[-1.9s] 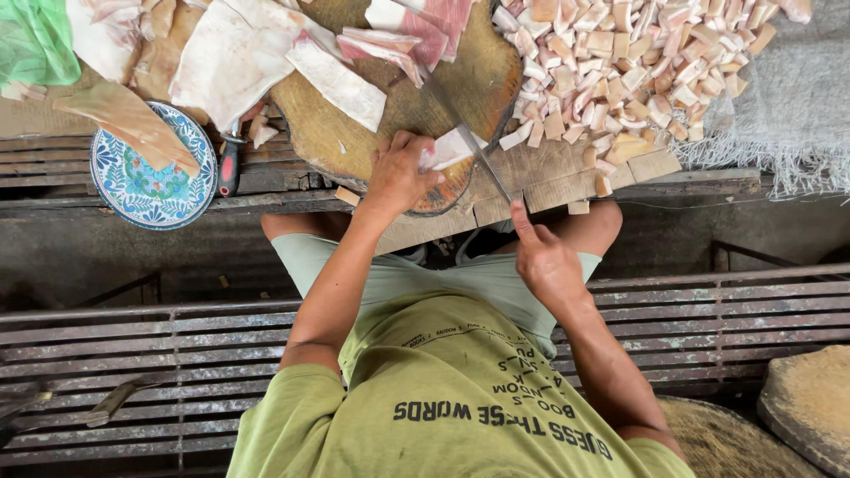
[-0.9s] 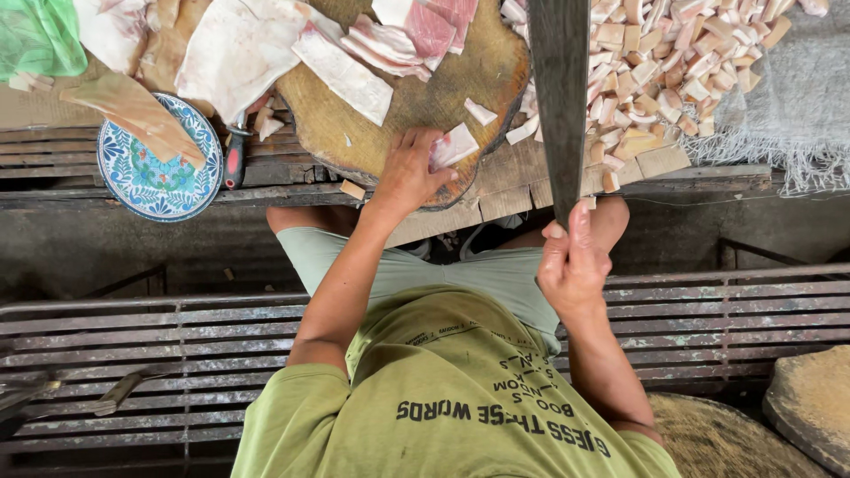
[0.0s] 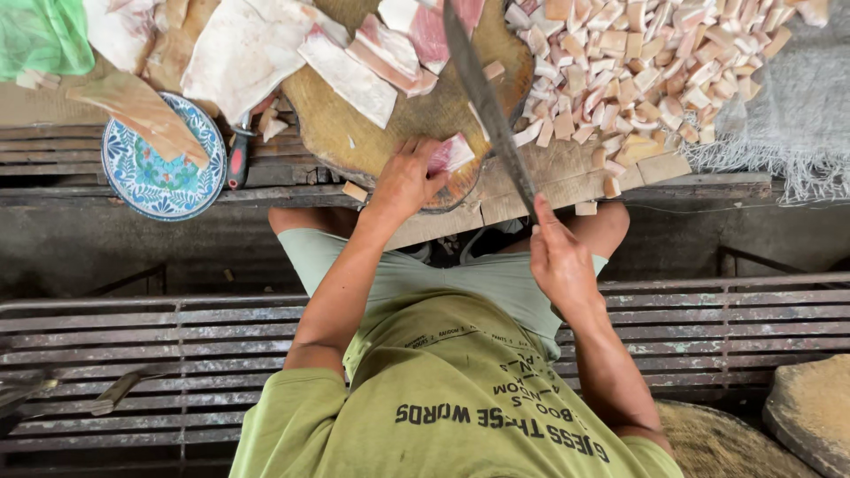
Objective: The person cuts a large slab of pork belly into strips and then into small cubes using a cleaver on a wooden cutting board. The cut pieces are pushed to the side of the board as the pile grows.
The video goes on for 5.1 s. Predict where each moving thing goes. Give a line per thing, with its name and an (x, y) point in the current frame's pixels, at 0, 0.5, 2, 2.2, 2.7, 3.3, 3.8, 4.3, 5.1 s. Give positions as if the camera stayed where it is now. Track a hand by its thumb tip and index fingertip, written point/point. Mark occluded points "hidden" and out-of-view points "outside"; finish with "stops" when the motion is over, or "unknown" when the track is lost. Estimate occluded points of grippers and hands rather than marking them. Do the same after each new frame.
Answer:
long cleaver knife: (493, 117) (474, 129) (461, 172) (530, 133) (575, 121) (573, 123) (523, 133) (607, 110) (473, 129)
white fatty pork strip: (348, 77) (348, 77) (348, 77) (351, 76) (339, 54) (396, 91) (448, 128) (453, 141) (451, 146)
left hand: (446, 174)/(440, 144) (451, 173)/(444, 142) (384, 129)/(365, 108) (384, 105)/(337, 83) (380, 89)/(324, 51) (392, 104)/(389, 57) (442, 159)/(428, 112) (450, 166)/(446, 131) (447, 173)/(438, 137)
right hand: (541, 236)/(546, 198) (527, 236)/(525, 196) (537, 255)/(536, 219) (573, 217)/(577, 184) (578, 204)/(595, 167) (571, 203)/(590, 166) (544, 225)/(553, 186) (571, 223)/(598, 200) (528, 232)/(526, 191)

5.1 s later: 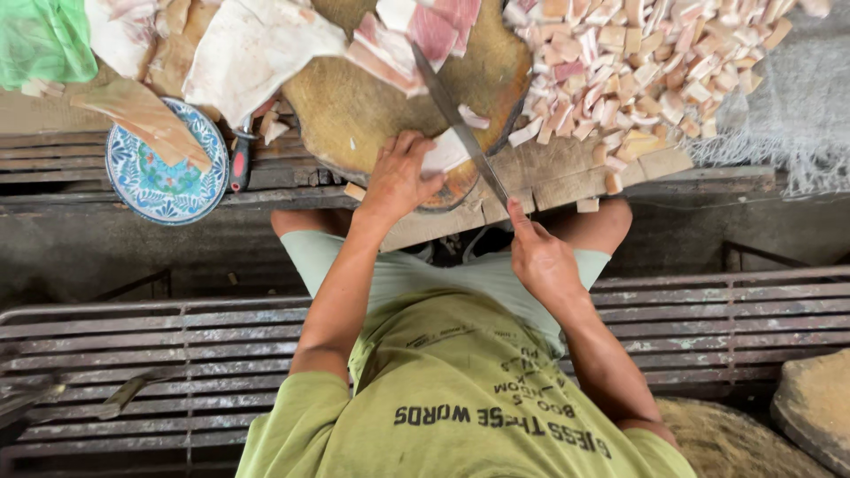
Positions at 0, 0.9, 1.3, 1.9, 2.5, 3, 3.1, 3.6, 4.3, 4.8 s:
long cleaver knife: (465, 135) (538, 112) (495, 113) (522, 113) (507, 116) (457, 125) (453, 131) (433, 153) (437, 149) (443, 178)
white fatty pork strip: (444, 153) (442, 152) (427, 160) (424, 163) (425, 145) (427, 152) (427, 153) (420, 162) (426, 154) (436, 147)
left hand: (440, 179)/(431, 144) (442, 179)/(428, 148) (424, 194)/(409, 162) (421, 190)/(408, 164) (438, 188)/(406, 153) (426, 178)/(416, 145) (424, 182)/(412, 149) (404, 180)/(403, 166) (400, 179)/(410, 160) (340, 122)/(346, 94)
right hand: (522, 236)/(519, 196) (530, 231)/(543, 199) (533, 231)/(542, 196) (540, 231)/(551, 199) (539, 227)/(551, 195) (513, 234)/(512, 197) (511, 235)/(510, 198) (506, 243)/(497, 208) (509, 239)/(501, 202) (529, 238)/(524, 207)

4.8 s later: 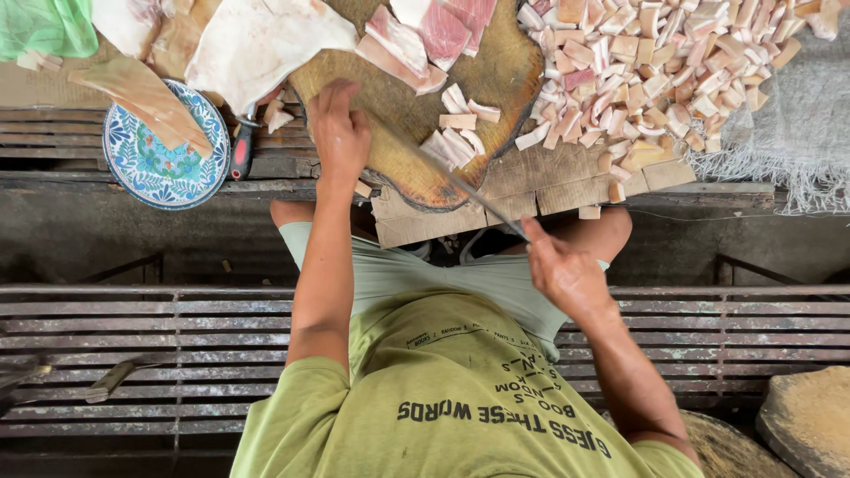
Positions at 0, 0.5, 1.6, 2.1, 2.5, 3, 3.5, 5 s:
long cleaver knife: (454, 179) (572, 131) (508, 121) (563, 107) (494, 118) (488, 134) (475, 138) (463, 157)
pork belly strip: (400, 69) (409, 70) (448, 141) (461, 151) (453, 153) (458, 156) (450, 159) (450, 156)
left hand: (353, 117)/(362, 89) (398, 89)/(385, 35) (438, 165)/(452, 148) (446, 171)/(452, 143) (446, 169)/(445, 141) (446, 177)/(440, 147) stops
right hand: (536, 245)/(534, 213) (576, 210)/(599, 175) (530, 219)/(540, 181) (563, 224)/(585, 197) (538, 228)/(540, 189) (533, 229)/(532, 190) (527, 232)/(523, 192) (525, 237)/(521, 203)

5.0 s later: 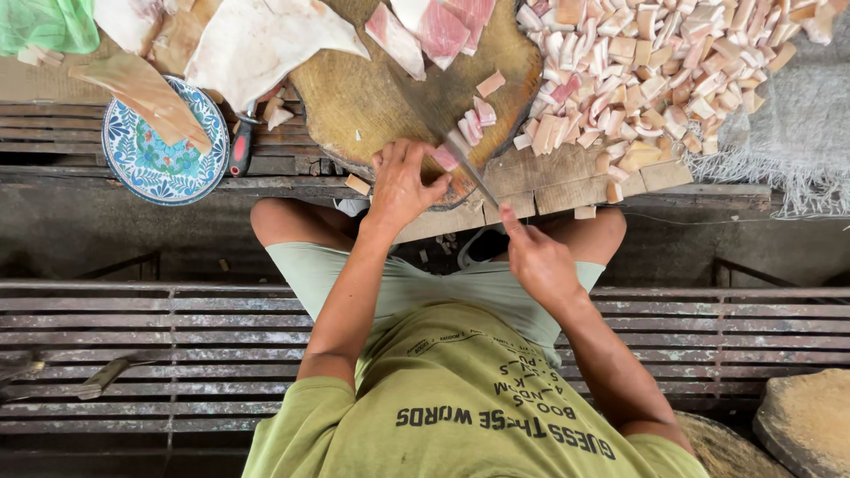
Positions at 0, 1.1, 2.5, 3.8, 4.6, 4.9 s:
long cleaver knife: (458, 157) (543, 124) (561, 115) (465, 146) (477, 136) (481, 142)
pork belly strip: (396, 40) (404, 59) (452, 157) (443, 156) (455, 133) (449, 143)
left hand: (446, 181)/(434, 154) (391, 77)/(389, 33) (443, 182)/(431, 150) (440, 173)/(430, 152) (437, 174)/(443, 144) (436, 175)/(444, 157)
right hand: (520, 237)/(517, 203) (568, 219)/(585, 182) (549, 229)/(560, 198) (522, 233)/(518, 195) (523, 234)/(526, 197) (524, 233)/(526, 197)

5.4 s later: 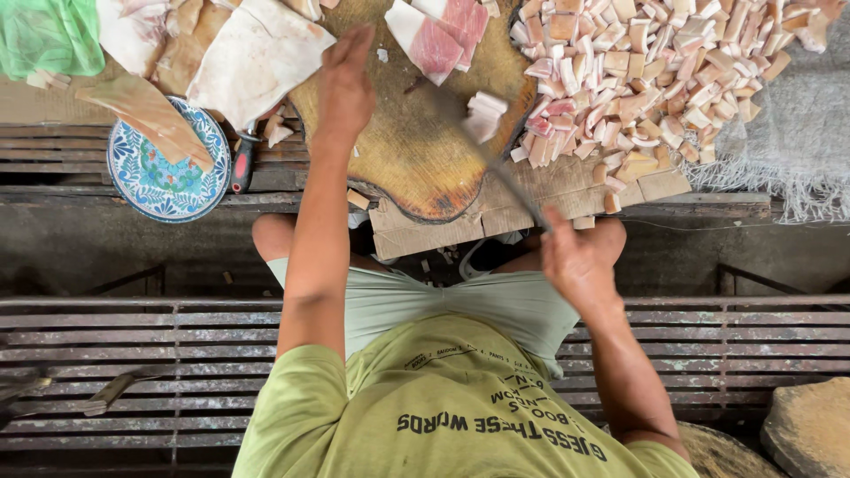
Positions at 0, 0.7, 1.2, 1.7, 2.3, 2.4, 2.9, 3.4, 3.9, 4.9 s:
long cleaver knife: (485, 157) (538, 143) (529, 135) (491, 145) (467, 159) (459, 153) (601, 127) (567, 125) (473, 131) (567, 129)
pink and white pork slice: (425, 40) (438, 51) (441, 133) (442, 153) (441, 163) (440, 167) (449, 157) (438, 163) stops
left hand: (354, 78)/(368, 30) (412, 73)/(409, 35) (437, 140)/(432, 123) (445, 175)/(433, 134) (439, 183)/(424, 148) (438, 183)/(425, 150) (452, 175)/(441, 154) (430, 169)/(409, 127) (423, 189)/(412, 161) (431, 186)/(420, 162)
right hand: (551, 236)/(553, 206) (556, 233)/(575, 200) (543, 234)/(556, 194) (524, 238)/(529, 204) (519, 241)/(517, 205) (513, 244)/(509, 205) (580, 238)/(612, 213) (573, 228)/(594, 202) (529, 231)/(526, 191) (546, 236)/(562, 205)

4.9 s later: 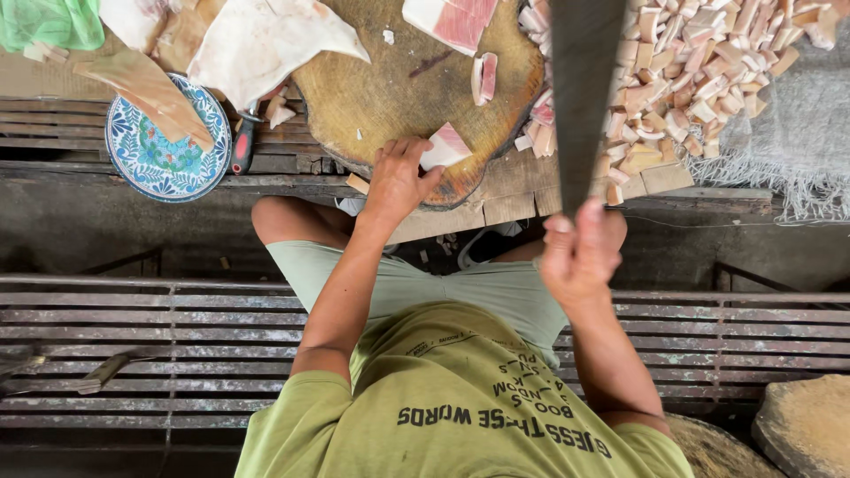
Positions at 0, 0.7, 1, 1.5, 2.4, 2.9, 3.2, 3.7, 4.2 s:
long cleaver knife: (583, 113) (456, 146) (498, 105) (461, 134) (566, 108) (573, 114) (527, 121) (496, 112) (487, 122)
pink and white pork slice: (442, 21) (442, 21) (442, 21) (442, 21) (463, 4) (469, 56) (465, 133) (453, 156) (448, 155)
left hand: (438, 170)/(427, 145) (436, 169)/(424, 145) (436, 170)/(422, 149) (432, 175)/(429, 155) (437, 47)/outside (442, 95)/(445, 61) (441, 155)/(438, 123) (427, 182)/(419, 149) (428, 182)/(420, 152)
right hand: (556, 224)/(575, 192) (516, 233)/(513, 197) (542, 228)/(549, 193) (519, 231)/(521, 193) (569, 200)/(587, 168) (568, 206)/(587, 171) (539, 220)/(553, 181) (538, 223)/(543, 185) (532, 227)/(534, 185)

